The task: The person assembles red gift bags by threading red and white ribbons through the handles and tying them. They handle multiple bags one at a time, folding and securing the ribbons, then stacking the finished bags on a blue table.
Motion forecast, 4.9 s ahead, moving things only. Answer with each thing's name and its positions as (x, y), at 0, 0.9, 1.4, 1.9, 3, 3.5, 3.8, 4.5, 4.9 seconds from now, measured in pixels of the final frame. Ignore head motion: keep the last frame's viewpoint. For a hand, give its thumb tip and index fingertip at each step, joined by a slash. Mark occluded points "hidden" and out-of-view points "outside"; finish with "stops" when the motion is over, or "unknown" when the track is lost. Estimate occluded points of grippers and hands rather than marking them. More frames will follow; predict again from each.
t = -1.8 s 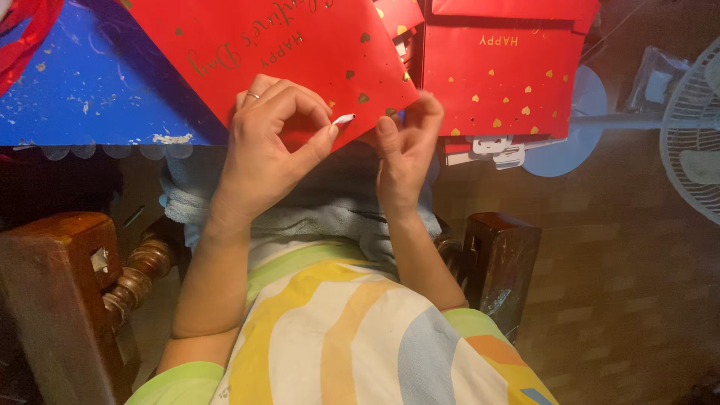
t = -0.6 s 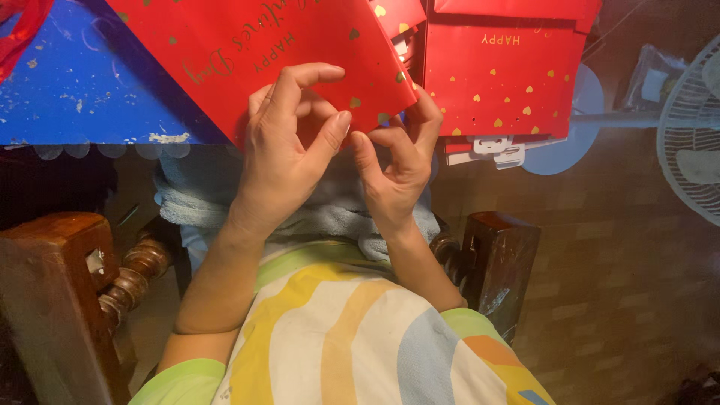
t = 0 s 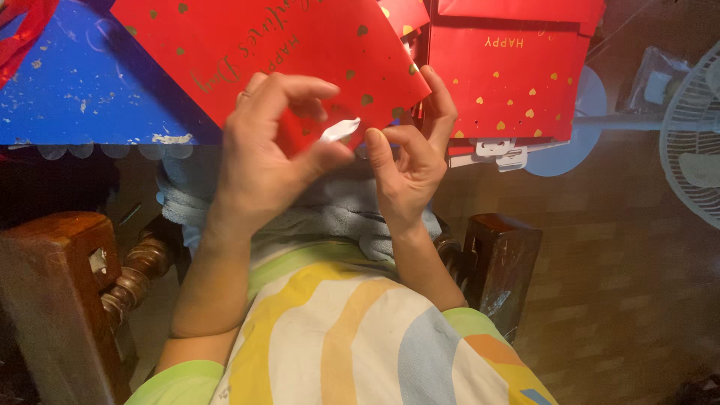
red Valentine's gift bag: (270, 47) (270, 47) (268, 49) (266, 44) (262, 48) (257, 46) (256, 46) (259, 60) (256, 57)
white ribbon: (336, 132) (335, 140) (321, 131) (256, 78) (269, 97) (273, 99) (269, 99) (259, 97) (230, 81)
left hand: (348, 148)/(323, 100) (355, 130)/(347, 107) (354, 125)/(340, 108) (325, 100)/(320, 94) (325, 98)/(321, 87) (332, 95)/(321, 95) (324, 91)/(315, 92) (301, 126)/(276, 105) (331, 137)/(325, 126)
right hand: (370, 132)/(370, 145) (367, 134)/(368, 144) (371, 137)/(371, 137) (354, 136)/(369, 119) (359, 112)/(358, 106) (360, 96)/(369, 97) (358, 100)/(370, 94) (370, 108)/(373, 95) (362, 128)/(370, 88)

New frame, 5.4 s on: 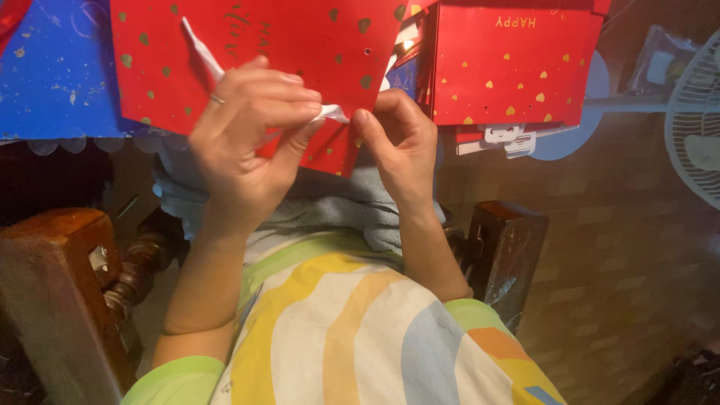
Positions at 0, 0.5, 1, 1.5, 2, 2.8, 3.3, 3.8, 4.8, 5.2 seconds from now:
red Valentine's gift bag: (250, 39) (260, 37) (260, 34) (254, 29) (256, 32) (271, 11) (271, 11) (271, 11) (303, 11) (344, 50)
white ribbon: (219, 74) (203, 115) (207, 129) (206, 120) (205, 119) (271, 105) outside hidden hidden hidden
left hand: (327, 113)/(313, 109) (351, 136)/(351, 122) (358, 133)/(347, 113) (340, 108)/(327, 99) (336, 110)/(326, 101) (294, 109)/(276, 97) outside outside (309, 177)/(301, 133) (165, 163)/(154, 165)
right hand: (360, 113)/(361, 111) (373, 116)/(372, 117) (376, 114)/(373, 111) (353, 116)/(353, 92) (350, 111)/(357, 101) (319, 88)/(317, 83) outside outside (355, 175)/(351, 170) (482, 141)/(491, 134)

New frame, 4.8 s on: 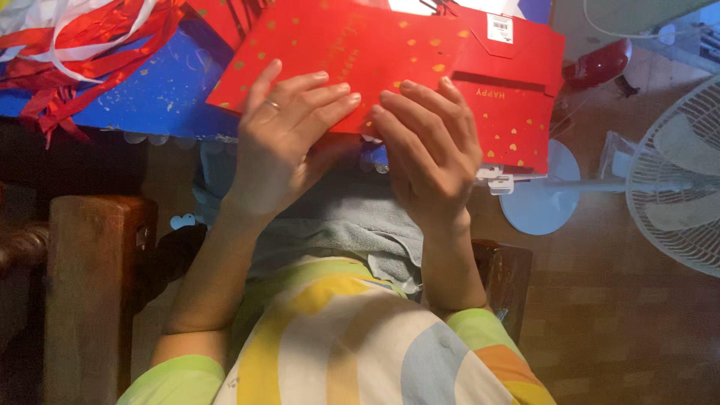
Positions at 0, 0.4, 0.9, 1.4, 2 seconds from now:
red Valentine's gift bag: (343, 58) (371, 78) (326, 57) (320, 59) outside
left hand: (343, 141)/(345, 102) (298, 47)/(317, 13) (388, 140)/(378, 98) (361, 117)/(359, 101) (366, 37)/(372, 25)
right hand: (380, 129)/(380, 116) (465, 102)/(470, 93) (406, 112)/(403, 109) (400, 120)/(401, 111) (319, 107)/(331, 98)

